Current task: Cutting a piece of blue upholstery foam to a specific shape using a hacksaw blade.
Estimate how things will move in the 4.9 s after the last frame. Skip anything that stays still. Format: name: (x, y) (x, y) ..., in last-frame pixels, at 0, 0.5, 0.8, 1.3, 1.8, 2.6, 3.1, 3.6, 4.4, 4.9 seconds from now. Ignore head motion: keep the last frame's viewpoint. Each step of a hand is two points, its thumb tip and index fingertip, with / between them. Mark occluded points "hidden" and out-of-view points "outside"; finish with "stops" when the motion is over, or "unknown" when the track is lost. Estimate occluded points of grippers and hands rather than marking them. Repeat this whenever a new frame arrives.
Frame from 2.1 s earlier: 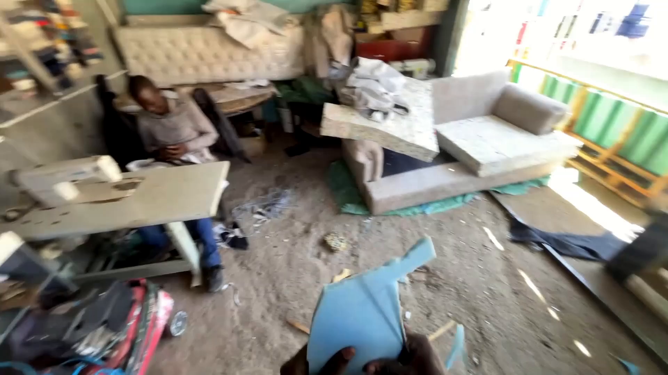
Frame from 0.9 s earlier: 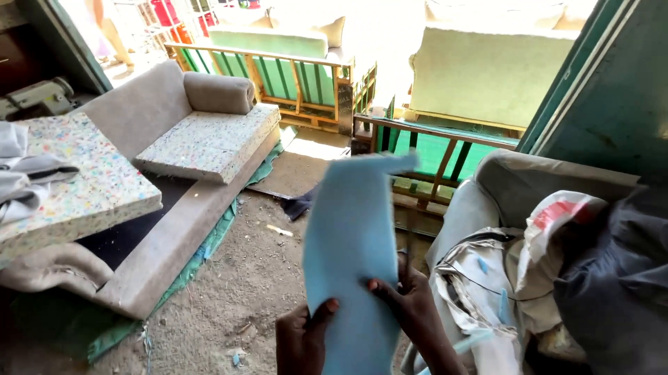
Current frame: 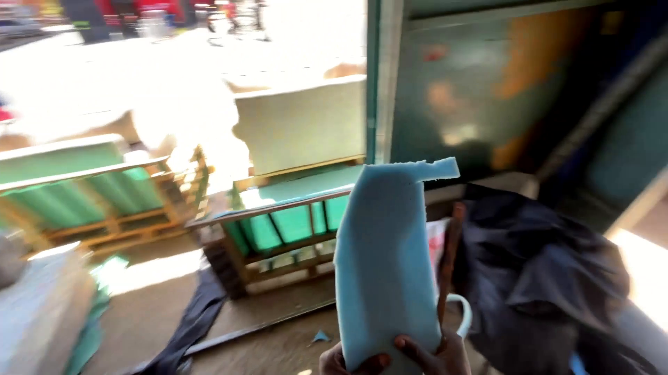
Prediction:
blue foam sheet: (386, 273) (576, 303) (635, 318) (598, 315) (583, 248) (504, 188) (509, 197) (499, 176) (502, 205) (509, 207)
orange hacksaw blade: (449, 266) outside outside outside outside outside outside (623, 303) (549, 293) (510, 224)
left hand: (390, 359)/(383, 348) (520, 370)/(507, 372) (506, 368)/(491, 344) (484, 323)/(494, 309) (525, 259)/(530, 264) (507, 196)/(497, 192) unknown
right hand: (400, 340)/(407, 332) (557, 337)/(569, 339) (588, 324)/(603, 336) (553, 293)/(571, 319) (538, 258)/(559, 271) (588, 292)/(594, 290) (569, 286)/(564, 306) (581, 307)/(579, 302) (526, 321)/(559, 321) (505, 259)/(513, 245)

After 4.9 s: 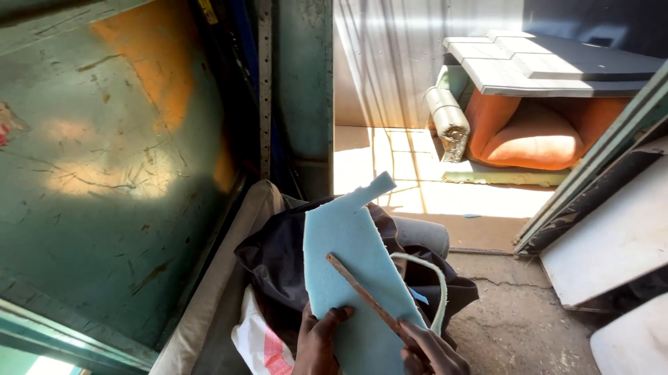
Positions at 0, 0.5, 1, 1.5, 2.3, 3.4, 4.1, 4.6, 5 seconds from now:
blue foam sheet: (355, 286) (357, 288) (347, 290) (350, 290) (348, 289) (362, 289) (361, 310) (377, 311) (373, 315)
orange hacksaw blade: (367, 299) (378, 308) (362, 325) (370, 321) (359, 323) (377, 332) (362, 328) (351, 291) (384, 338)
left hand: (345, 308)/(332, 291) (336, 288)/(338, 284) (320, 292)/(314, 297) (319, 292)/(317, 291) (318, 294)/(317, 289) (336, 306)/(333, 304) (333, 309)/(330, 308) (349, 317)/(349, 312) (346, 310)/(344, 306)
right hand: (409, 345)/(398, 323) (410, 352)/(410, 351) (401, 362)/(387, 366) outside/(393, 371) (392, 355)/(387, 369) outside/(388, 345) (387, 358)/(364, 341) (372, 330)/(362, 331) (404, 360)/(385, 359)

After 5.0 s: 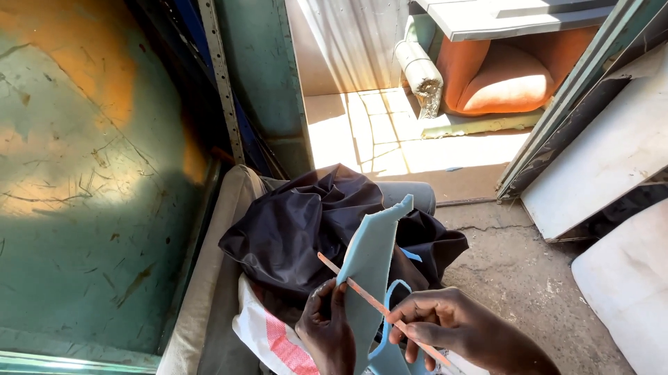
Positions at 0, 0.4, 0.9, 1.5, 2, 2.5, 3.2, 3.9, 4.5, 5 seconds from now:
blue foam sheet: (368, 286) (393, 294) (398, 349) (397, 326) (428, 303) (431, 300) (368, 294) (358, 289) (433, 311) (399, 298)
orange hacksaw blade: (382, 309) (402, 320) (434, 338) (427, 291) (435, 295) (438, 299) outside (412, 315) (467, 306) (453, 258)
left hand: (341, 287)/(338, 282) (365, 291)/(366, 284) (411, 317)/(413, 313) (406, 291)/(395, 295) (418, 318)/(417, 302) (417, 324)/(417, 303) (354, 287)/(349, 270) (344, 287)/(337, 264) (413, 327)/(419, 300) (387, 295)/(385, 287)
right hand: (405, 328)/(386, 329) (394, 337)/(389, 323) (421, 316)/(416, 316) (407, 268)/(404, 262) (429, 330)/(438, 320) (439, 328)/(443, 323) (624, 342)/(624, 342) (473, 372)/(451, 346) (522, 331)/(488, 314) (502, 258)/(492, 249)

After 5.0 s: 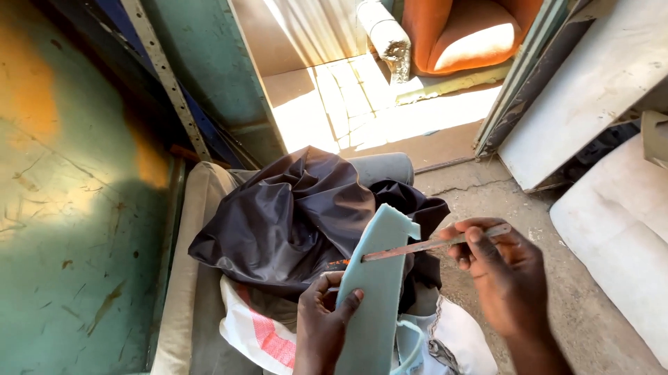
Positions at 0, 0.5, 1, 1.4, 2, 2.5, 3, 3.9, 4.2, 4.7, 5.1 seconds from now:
blue foam sheet: (374, 292) (378, 290) (376, 309) (374, 322) (371, 315) (369, 325) (367, 329) (368, 331) (370, 338) (356, 342) (353, 350)
orange hacksaw blade: (423, 246) (425, 238) (412, 244) (401, 261) (414, 252) (393, 277) (391, 290) (398, 298) (401, 299) (406, 300) (382, 319)
left hand: (361, 291)/(359, 282) (364, 284)/(365, 280) (363, 313)/(366, 308) (359, 318)/(362, 315) (359, 315)/(363, 316) (358, 335)/(357, 325) (355, 335)/(353, 330) (353, 357)/(351, 349) (353, 367)/(353, 356) (342, 367)/(338, 362) outside/(335, 359)
right hand: (473, 240)/(462, 231) (463, 214)/(448, 202) (434, 222)/(420, 214) (426, 234)/(413, 226) (437, 224)/(424, 215) (403, 262)/(390, 263) (398, 276)/(384, 288) (410, 278)/(399, 290) (418, 276)/(407, 287) (422, 282)/(409, 292) (393, 304)/(382, 319)

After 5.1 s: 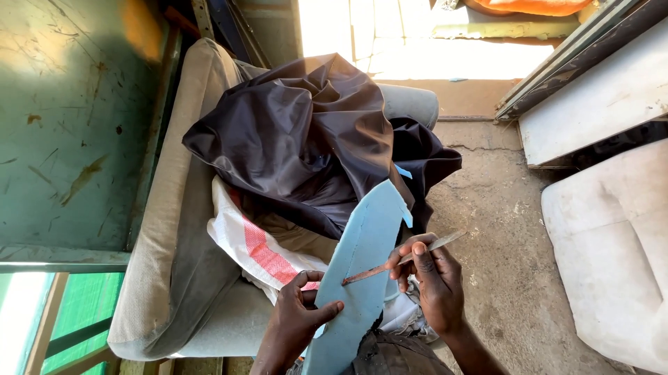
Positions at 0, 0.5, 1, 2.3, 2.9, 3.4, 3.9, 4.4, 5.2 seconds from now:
blue foam sheet: (357, 279) (372, 289) (366, 281) (379, 273) (381, 277) (379, 275) (379, 282) (377, 290) (373, 289)
orange hacksaw blade: (403, 258) (424, 264) (435, 263) (422, 263) (429, 261) (416, 266) (414, 265) (405, 271) (406, 274)
left hand: (342, 302)/(335, 282) (336, 335)/(341, 289) (332, 308)/(323, 288) (336, 296)/(327, 280) (333, 295)/(332, 282) (324, 289)/(325, 278) stops
right hand: (420, 247)/(402, 258) (439, 255)/(420, 263) (455, 258)/(437, 263) (448, 254)/(429, 265) (457, 252)/(443, 260) (442, 259)/(423, 268) (439, 259)/(421, 268) (428, 267)/(409, 276) (442, 265)/(420, 275)

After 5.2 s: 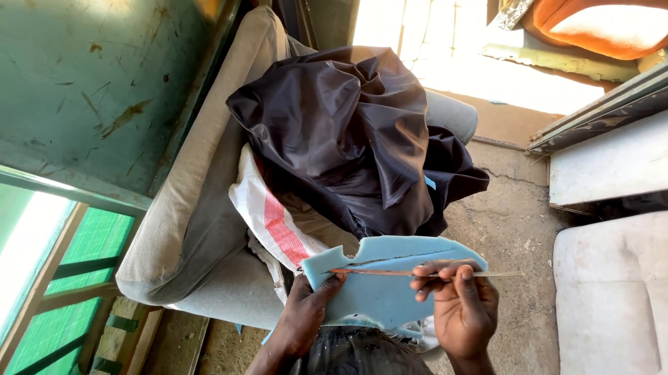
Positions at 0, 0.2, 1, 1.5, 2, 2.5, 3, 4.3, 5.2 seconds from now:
blue foam sheet: (386, 281) (391, 293) (380, 264) (387, 286) (355, 257) (356, 270) (342, 264) (299, 260) (304, 265)
orange hacksaw blade: (426, 273) (390, 277) (603, 332) (400, 226) (408, 238) (418, 252) (467, 234) (363, 245) (357, 246)
left hand: (343, 273)/(353, 264) (353, 280)/(364, 276) (333, 255)/(341, 255) (364, 255)/(362, 257) (367, 256)/(367, 252) (355, 249)/(356, 242) (329, 240)/(327, 231) (279, 237)/(274, 234) (277, 240)/(273, 236)
right hand: (464, 272)/(440, 276) (426, 278)/(402, 283) (646, 307)/outside (378, 270)/(384, 236) (355, 268)/(357, 235) (390, 240)/(378, 238) (488, 229)/(458, 228) (404, 252)/(381, 246) (386, 247)/(364, 245)

